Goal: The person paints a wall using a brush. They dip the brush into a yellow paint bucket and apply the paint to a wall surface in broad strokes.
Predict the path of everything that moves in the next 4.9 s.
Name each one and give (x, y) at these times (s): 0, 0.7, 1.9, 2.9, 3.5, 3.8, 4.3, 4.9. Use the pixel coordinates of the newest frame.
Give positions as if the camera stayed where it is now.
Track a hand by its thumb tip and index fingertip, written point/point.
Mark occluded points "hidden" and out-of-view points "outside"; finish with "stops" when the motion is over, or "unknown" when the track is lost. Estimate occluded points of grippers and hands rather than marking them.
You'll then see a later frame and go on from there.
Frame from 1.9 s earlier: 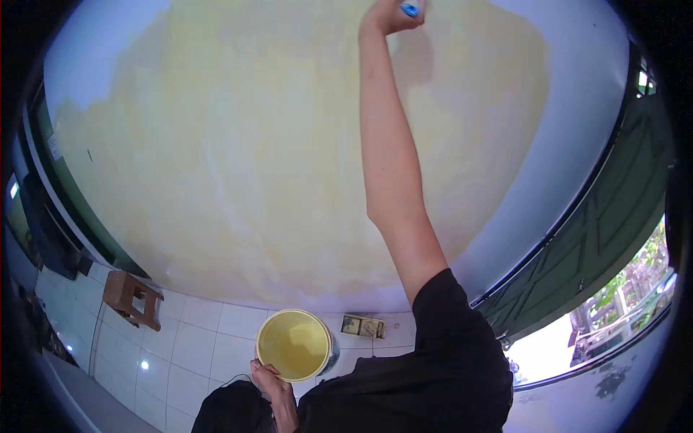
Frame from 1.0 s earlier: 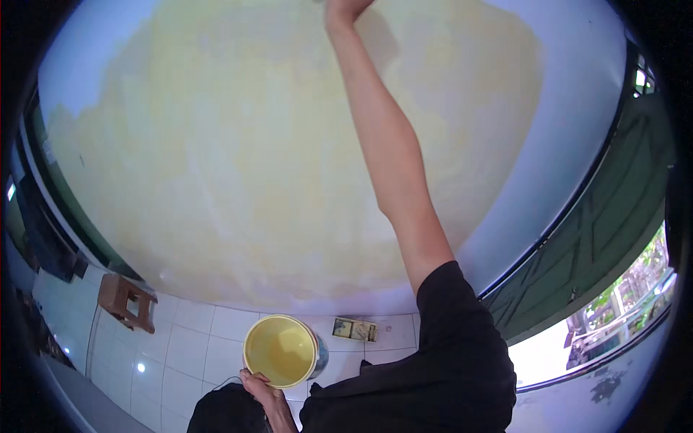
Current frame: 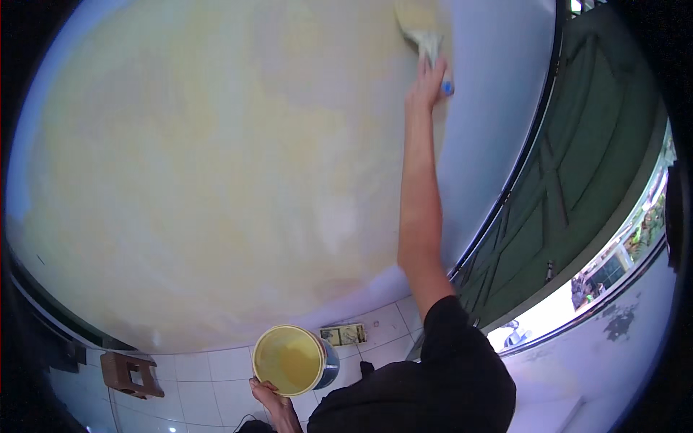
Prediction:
paintbrush with blue handle: (428, 43) (423, 151) outside (358, 368) (231, 308) (173, 261) (175, 270) (132, 304)
yellow and blue paint bucket: (293, 360) (291, 370) (275, 378) (259, 409) (239, 410) (205, 390) (189, 367) (136, 327)
left hand: (259, 380)/(263, 383) (255, 387)/(261, 389) (243, 401)/(251, 403) (230, 422)/(233, 425) (219, 432)/outside (183, 410)/(190, 402) (174, 383)/(169, 385) (129, 353)/(116, 350)
right hand: (441, 57)/(441, 57) (441, 158)/(446, 157) outside (362, 362)/(365, 362) (251, 304)/(250, 306) (192, 270)/(197, 274) (188, 282)/(194, 281) (144, 315)/(139, 306)

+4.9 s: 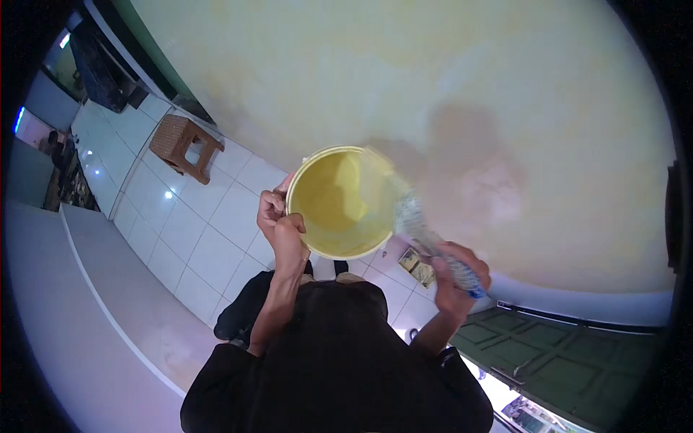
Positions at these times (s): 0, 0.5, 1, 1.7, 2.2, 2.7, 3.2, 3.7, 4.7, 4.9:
paintbrush with blue handle: (412, 220) (343, 217) (344, 207) (340, 197) (347, 216) (339, 217) (338, 216) (335, 216) (335, 209) (332, 206)
right hand: (433, 259)/(436, 246) (351, 260)/(341, 234) (349, 243)/(338, 221) (348, 233)/(330, 207) (357, 255)/(345, 230) (346, 258)/(333, 234) (347, 253)/(333, 229) (343, 253)/(330, 229) (342, 245)/(328, 220) (339, 240)/(328, 216)

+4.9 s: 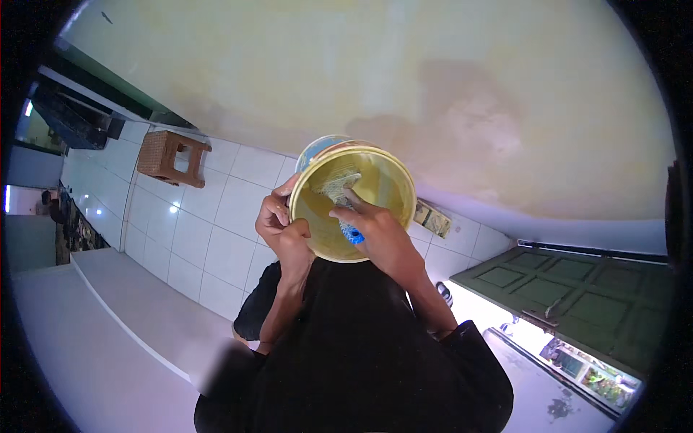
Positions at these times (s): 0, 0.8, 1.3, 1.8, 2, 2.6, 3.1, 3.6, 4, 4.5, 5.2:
paintbrush with blue handle: (341, 197) (350, 186) (346, 183) (350, 184) (342, 181) (369, 185) (366, 185) (391, 185) (367, 172) (348, 193) hidden
yellow and blue paint bucket: (352, 200) (348, 195) (353, 191) (350, 195) (331, 182) (332, 191) (337, 187) (350, 170) (336, 158) (335, 168) (321, 177)
left hand: (305, 226)/(285, 219) (305, 217)/(292, 214) (309, 215)/(291, 209) (306, 208)/(291, 209) (294, 188)/(281, 195) (295, 195)/(285, 197) (295, 195)/(292, 198) (308, 183)/(293, 175) (299, 182)/(281, 168) (297, 184)/(279, 178) (278, 180)/(280, 176)
right hand: (356, 231)/(339, 209) (354, 189)/(359, 180) (343, 185)/(356, 182) (339, 188)/(349, 182) (351, 193)/(352, 182) (388, 191)/(389, 187) (391, 190)/(392, 188) (416, 209)/(420, 206) (395, 220)/(400, 219) (363, 227)/(365, 221) unknown

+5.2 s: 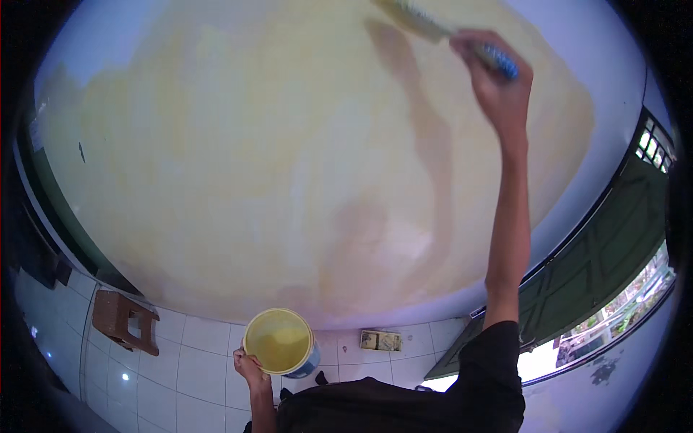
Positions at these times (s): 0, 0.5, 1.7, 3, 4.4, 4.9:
paintbrush with blue handle: (435, 27) (400, 72) (430, 7) (566, 84) outside (566, 91)
yellow and blue paint bucket: (280, 343) (275, 347) (276, 349) (278, 342) (256, 361) (259, 359)
left hand: (248, 351)/(250, 349) (242, 357)/(243, 357) (242, 357)/(245, 357) (236, 349)/(245, 352) (222, 369)/(227, 367) (223, 365)/(227, 369)
right hand: (464, 48)/(460, 40) (416, 115)/(397, 98) outside (581, 87)/(582, 86) (518, 9)/(526, 8) (561, 84)/(564, 82)

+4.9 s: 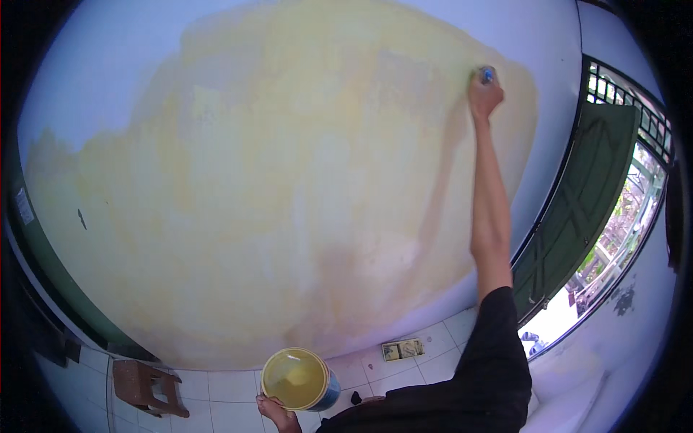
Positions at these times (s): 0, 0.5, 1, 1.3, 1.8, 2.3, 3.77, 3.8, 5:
paintbrush with blue handle: (485, 75) (188, 81) (359, 58) (497, 81) (517, 91) (264, 113) (487, 150) (479, 146) (435, 153)
yellow and blue paint bucket: (299, 380) (301, 393) (309, 378) (338, 359) (361, 346) (327, 364) (335, 363) stops
left hand: (264, 396)/(270, 397) (266, 415)/(275, 420) (267, 396)/(280, 396) (298, 376)/(310, 378) (328, 363)/(335, 364) (293, 384)/(303, 385) (301, 381)/(305, 371) (301, 383)/(304, 373) (297, 377)/(306, 377)
right hand: (480, 71)/(482, 69) (192, 90)/(189, 82) (380, 53)/(385, 51) (513, 87)/(516, 88) (512, 90)/(514, 87) (246, 129)/(240, 122) (488, 149)/(492, 146) (479, 145)/(483, 143) (453, 159)/(459, 156)

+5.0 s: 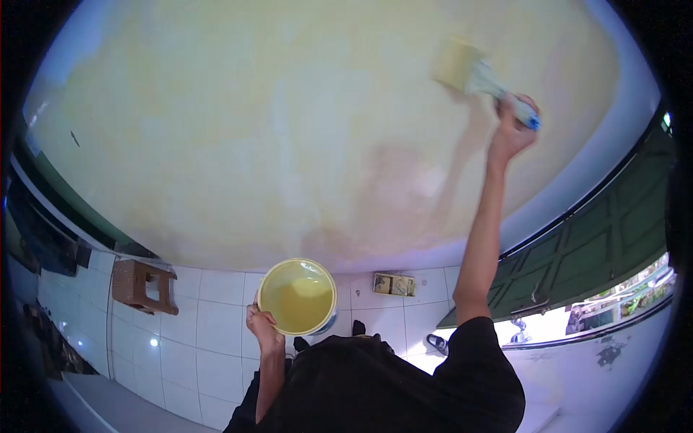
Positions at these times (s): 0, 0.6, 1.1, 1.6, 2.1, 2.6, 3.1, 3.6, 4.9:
paintbrush with blue handle: (484, 79) (552, 145) (298, 117) (304, 144) (515, 174) (472, 176) (235, 191) (422, 198) (378, 295)
yellow and blue paint bucket: (298, 298) (319, 309) (290, 324) (278, 330) (300, 319) (311, 322) (282, 336) (286, 323) (368, 313)
left hand: (253, 308)/(260, 310) (277, 320)/(282, 322) (253, 344)/(258, 344) (251, 347)/(245, 349) (259, 333)/(264, 337) (270, 335)/(275, 340) (253, 356)/(251, 363) (249, 339)/(252, 343) (349, 336)/(337, 336)
right hand: (508, 96)/(517, 96) (556, 144)/(557, 144) (281, 152)/(271, 136) (311, 172)/(313, 165) (520, 184)/(525, 185) (461, 188)/(467, 185) (240, 215)/(234, 205) (430, 218)/(434, 215) (385, 294)/(388, 292)

